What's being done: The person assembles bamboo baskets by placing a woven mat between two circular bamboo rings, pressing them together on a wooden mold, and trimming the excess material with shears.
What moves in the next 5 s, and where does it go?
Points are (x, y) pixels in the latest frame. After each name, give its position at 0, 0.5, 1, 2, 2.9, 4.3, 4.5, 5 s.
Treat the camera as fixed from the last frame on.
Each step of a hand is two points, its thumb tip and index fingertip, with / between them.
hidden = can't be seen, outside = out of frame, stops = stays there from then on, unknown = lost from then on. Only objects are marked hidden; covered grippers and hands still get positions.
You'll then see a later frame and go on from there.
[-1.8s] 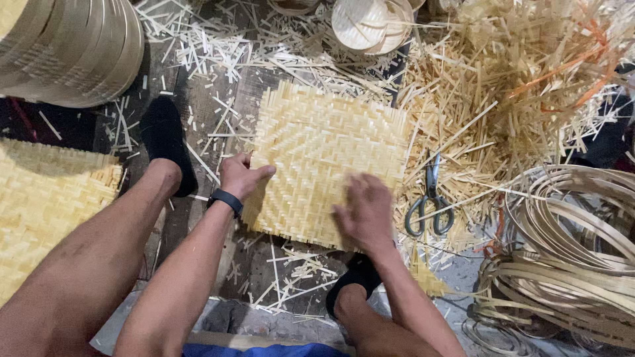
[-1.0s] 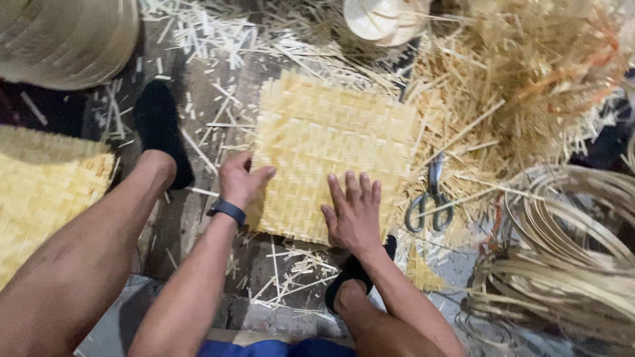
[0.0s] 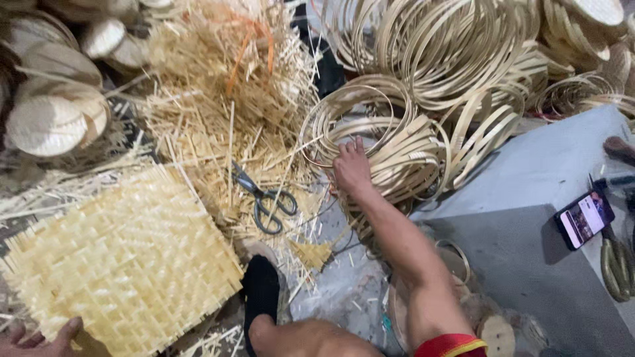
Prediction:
woven bamboo mat: (124, 266) (111, 273) stops
bamboo ring: (355, 134) (215, 216) (166, 336) (174, 352) (66, 308) (115, 265) (127, 265) (156, 253)
left hand: (78, 311)/(24, 326) (104, 198)/(130, 180) (32, 265)/(76, 259) outside/(68, 301) outside (57, 309)/(48, 312) (64, 314)/(58, 315) (90, 296)/(81, 297)
right hand: (339, 165)/(341, 157) (344, 122)/(334, 151) (37, 276)/(92, 207) (75, 285)/(93, 265) (167, 141)/(157, 168) (185, 214)/(187, 204) (191, 213)/(196, 201) (217, 203)/(220, 198)

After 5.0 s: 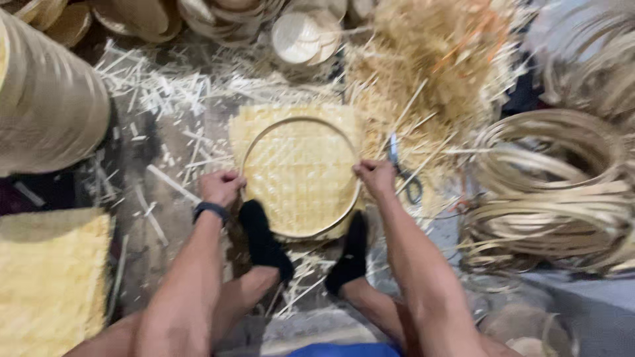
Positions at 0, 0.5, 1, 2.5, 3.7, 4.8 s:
woven bamboo mat: (298, 171) (298, 171) (321, 151) (299, 167) (289, 163) (301, 171)
bamboo ring: (301, 178) (312, 161) (326, 151) (300, 170) (289, 166) (301, 171)
metal shears: (403, 174) (403, 174) (403, 174) (403, 174) (403, 174) (378, 172)
left hand: (241, 182)/(235, 179) (264, 140)/(252, 126) (315, 97)/(315, 87) (265, 114)/(257, 129) (212, 157)/(206, 166) (288, 157)/(249, 145)
right hand: (356, 167)/(359, 165) (322, 184)/(339, 154) (290, 201)/(288, 185) (344, 116)/(343, 136) (371, 156)/(373, 136) (366, 173)/(370, 174)

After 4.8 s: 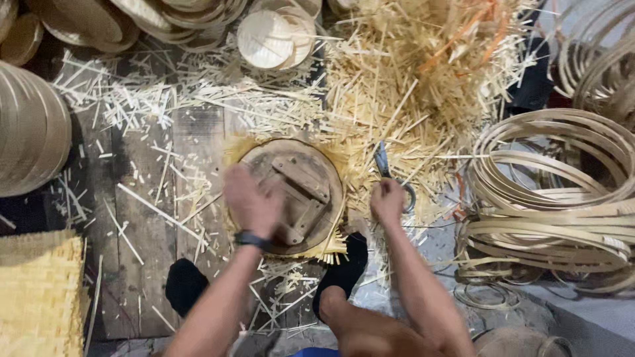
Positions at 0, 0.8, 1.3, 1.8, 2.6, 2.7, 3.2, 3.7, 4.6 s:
woven bamboo mat: (290, 198) (278, 191) (281, 194) (283, 200) (285, 195) (288, 194) (289, 194) (292, 196) (283, 188)
bamboo ring: (290, 198) (274, 190) (280, 193) (282, 199) (288, 193) (291, 194) (292, 195) (293, 196) (284, 189)
round wooden mold: (292, 196) (276, 190) (279, 192) (281, 200) (286, 194) (288, 195) (289, 196) (291, 197) (280, 190)
metal shears: (390, 180) (395, 210) (343, 183) (341, 181) (334, 172) (331, 167) (336, 172) (337, 170) (327, 167)
left hand: (279, 177)/(237, 162) (313, 198)/(296, 166) (313, 200)/(298, 167) (312, 219)/(307, 180) (316, 224)/(284, 184) (327, 205)/(285, 178) (324, 225)/(299, 182) (311, 236)/(306, 189) (319, 198)/(290, 162)
right hand: (375, 184)/(380, 183) (385, 226)/(394, 227) (346, 194)/(364, 189) (351, 190)/(361, 176) (351, 187)/(369, 173) (349, 179)/(363, 164) (349, 181)/(367, 165) (347, 179)/(363, 176) (341, 180)/(360, 166)

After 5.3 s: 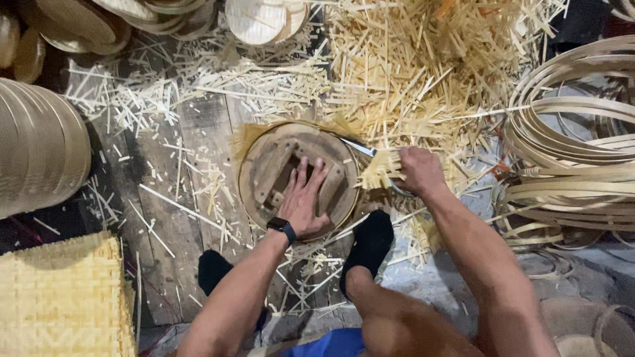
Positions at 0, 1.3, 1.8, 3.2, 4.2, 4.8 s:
metal shears: (375, 157) (347, 135) (347, 135) (405, 142) (419, 148) (410, 174)
left hand: (326, 219)/(325, 168) (338, 194)/(310, 161) (331, 213)/(318, 169) (295, 227)/(317, 209) (307, 223)/(314, 209) (332, 136)/(326, 131)
right hand: (387, 180)/(398, 158) (377, 144)/(382, 141) (382, 151)/(383, 146) (414, 161)/(422, 162) (420, 149)/(435, 145) (355, 189)/(357, 189)

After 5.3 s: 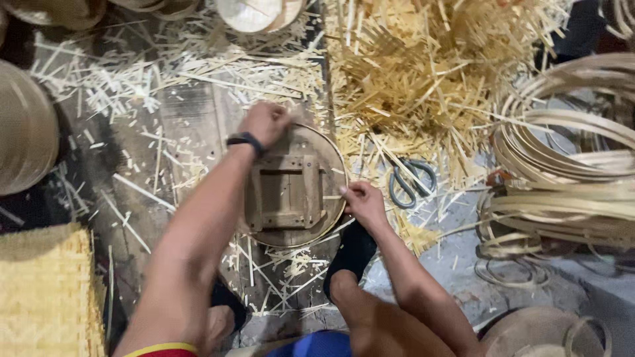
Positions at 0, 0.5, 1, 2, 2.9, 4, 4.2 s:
woven bamboo mat: hidden hidden hidden hidden (211, 140) (43, 67) outside
bamboo ring: (287, 184) (276, 184) (272, 183) (196, 151) (210, 140) (42, 67) outside
round wooden mold: (287, 184) (280, 182) (280, 179) (232, 138) (302, 167) (299, 149) (302, 144)
left hand: (293, 115)/(288, 117) (231, 152)/(227, 152) (229, 201)/(232, 207) (205, 179)/(191, 177) (116, 117)/(111, 113) (107, 167)/(113, 158) outside
right hand: (341, 190)/(343, 190) (335, 201)/(337, 192) (332, 198)/(332, 189) (262, 166)/(260, 146) (337, 176)/(316, 168) (352, 191)/(358, 197) (356, 186)/(360, 189)

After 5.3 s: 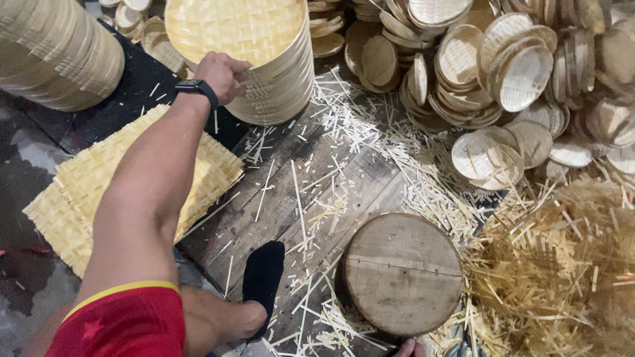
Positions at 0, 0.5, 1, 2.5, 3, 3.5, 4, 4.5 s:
round wooden mold: (403, 274) (408, 267) (407, 265) hidden (359, 228) hidden hidden hidden
woven bamboo mat: (109, 178) (109, 178) (137, 171) (403, 268) (421, 260) (408, 256) (399, 275) (391, 273)
left hand: (238, 82)/(251, 65) (234, 146)/(251, 122) (192, 200)/(187, 198) (336, 237)/(330, 230) (352, 250)/(350, 244) (340, 237)/(335, 223) (341, 241)/(328, 223) (335, 236)/(323, 218)
right hand: (415, 328)/(409, 323) (411, 316)/(408, 311) (406, 309)/(400, 307) (422, 318)/(435, 322) (374, 290)/(394, 269) (370, 292)/(391, 270) outside outside

